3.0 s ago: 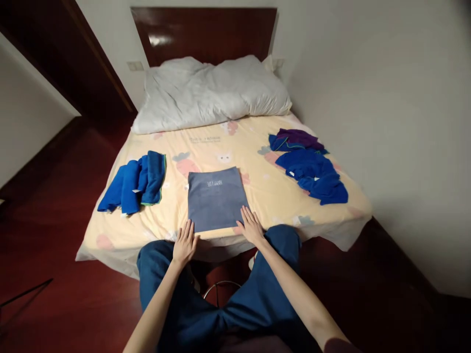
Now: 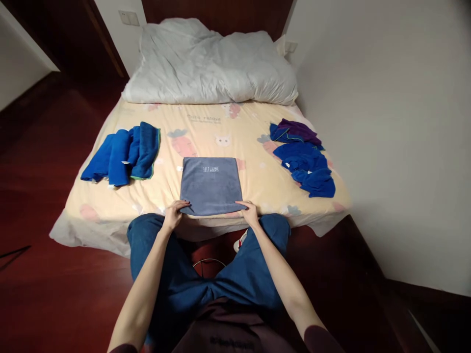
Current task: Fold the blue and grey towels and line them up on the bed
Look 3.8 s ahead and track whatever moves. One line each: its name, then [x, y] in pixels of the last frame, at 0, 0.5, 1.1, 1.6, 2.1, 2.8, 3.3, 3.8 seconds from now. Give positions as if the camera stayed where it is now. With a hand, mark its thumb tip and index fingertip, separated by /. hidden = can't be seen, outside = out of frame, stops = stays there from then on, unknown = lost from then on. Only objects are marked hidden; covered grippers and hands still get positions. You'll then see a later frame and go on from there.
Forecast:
left hand: [179, 213]/[190, 205] [181, 206]/[183, 204] [182, 202]/[181, 206] [181, 202]/[181, 206] [183, 202]/[181, 202] [188, 213]/[188, 199] [180, 211]/[188, 204] [173, 216]/[183, 207]
right hand: [244, 212]/[236, 203] [240, 204]/[240, 202] [241, 198]/[245, 204] [241, 197]/[242, 203] [238, 196]/[242, 199] [237, 207]/[233, 197] [241, 209]/[232, 201] [244, 213]/[238, 204]

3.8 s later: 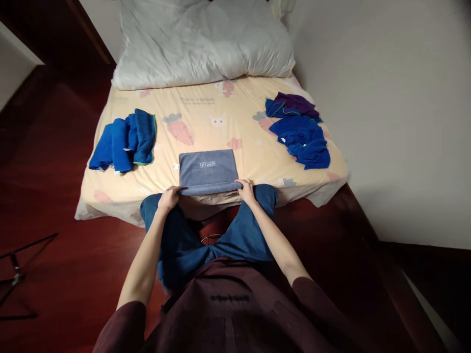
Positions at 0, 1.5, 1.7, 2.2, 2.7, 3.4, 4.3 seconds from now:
grey towel with white lettering: [208, 173] [208, 175] [208, 175] [208, 174] [209, 181] stops
right hand: [241, 188]/[234, 180] [239, 180]/[242, 174] [236, 183]/[235, 173] [234, 188]/[229, 177] [240, 191]/[230, 184] [237, 182]/[238, 179] [237, 183]/[239, 177]

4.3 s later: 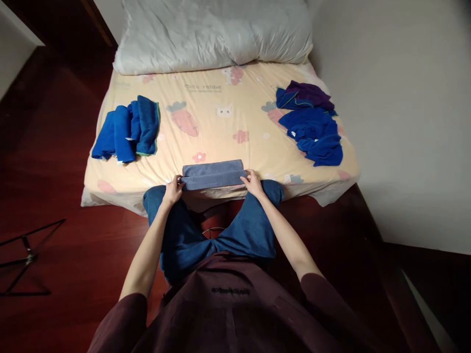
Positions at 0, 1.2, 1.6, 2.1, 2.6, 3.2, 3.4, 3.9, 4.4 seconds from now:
grey towel with white lettering: [213, 176] [213, 173] [212, 177] [213, 177] [212, 174] [212, 170] [212, 169] [211, 168] [209, 166]
left hand: [183, 183]/[183, 177] [187, 189]/[195, 174] [184, 188]/[195, 178] [180, 189]/[191, 178] [184, 179]/[184, 171] [183, 172]/[182, 166] [183, 171]/[182, 166] [188, 165]/[184, 158] [199, 170]/[197, 159]
right hand: [241, 177]/[244, 171] [239, 181]/[232, 170] [242, 184]/[231, 175] [243, 184]/[234, 175] [239, 176]/[238, 169] [237, 168]/[240, 167] [237, 167]/[239, 166] [233, 165]/[238, 157] [216, 170]/[215, 160]

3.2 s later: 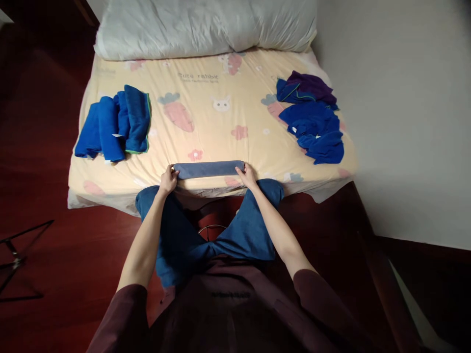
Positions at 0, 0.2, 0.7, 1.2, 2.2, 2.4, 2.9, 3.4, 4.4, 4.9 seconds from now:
grey towel with white lettering: [209, 169] [209, 169] [209, 168] [207, 166] [211, 168] [212, 163] [178, 139] [138, 112] [142, 106] [147, 112]
left hand: [178, 171]/[176, 165] [177, 171]/[176, 165] [183, 165]/[179, 156] [196, 169]/[193, 158] [197, 156]/[195, 162] [200, 151]/[196, 153] unknown
right hand: [236, 167]/[238, 166] [236, 166]/[238, 165] [231, 164]/[236, 155] [214, 169]/[213, 158] [226, 174]/[220, 163] [226, 174]/[222, 165] unknown

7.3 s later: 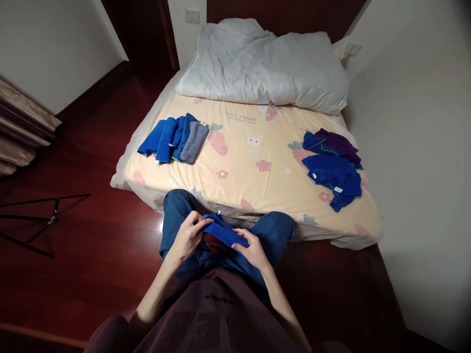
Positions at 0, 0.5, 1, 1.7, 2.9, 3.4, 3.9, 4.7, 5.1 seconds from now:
long blue towel: [224, 233] [229, 266] [234, 260] [247, 241] [137, 229] [161, 210] [212, 190] [250, 186] [258, 156]
left hand: [198, 227]/[213, 220] [229, 268]/[240, 271] [225, 251]/[225, 245] [233, 226]/[234, 225] unknown
right hand: [233, 243]/[233, 229] [227, 250]/[224, 238] [246, 251]/[247, 260] [271, 240]/[267, 239] [254, 248]/[242, 242] [278, 223]/[272, 220] [334, 190]/[331, 189] [373, 195]/[371, 194] [359, 151]/[358, 150]

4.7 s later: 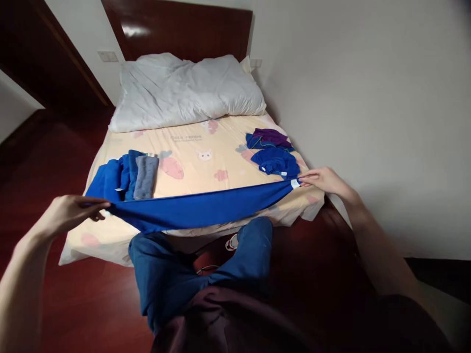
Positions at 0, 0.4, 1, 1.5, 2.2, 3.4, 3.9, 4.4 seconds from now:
long blue towel: [206, 209] [208, 177] [207, 181] [212, 191] [212, 192] [214, 193] stops
left hand: [109, 203]/[108, 203] [134, 160]/[131, 160] [158, 206]/[161, 206] [159, 223]/[164, 222] [205, 204]/[203, 194] [174, 192]/[175, 188] [166, 184]/[167, 184] [181, 181]/[180, 176]
right hand: [296, 180]/[296, 179] [279, 148]/[279, 147] [264, 186]/[261, 186] [270, 199]/[266, 198] [204, 201]/[201, 193] [251, 179]/[252, 175] [252, 171]/[252, 169] [239, 170]/[238, 165]

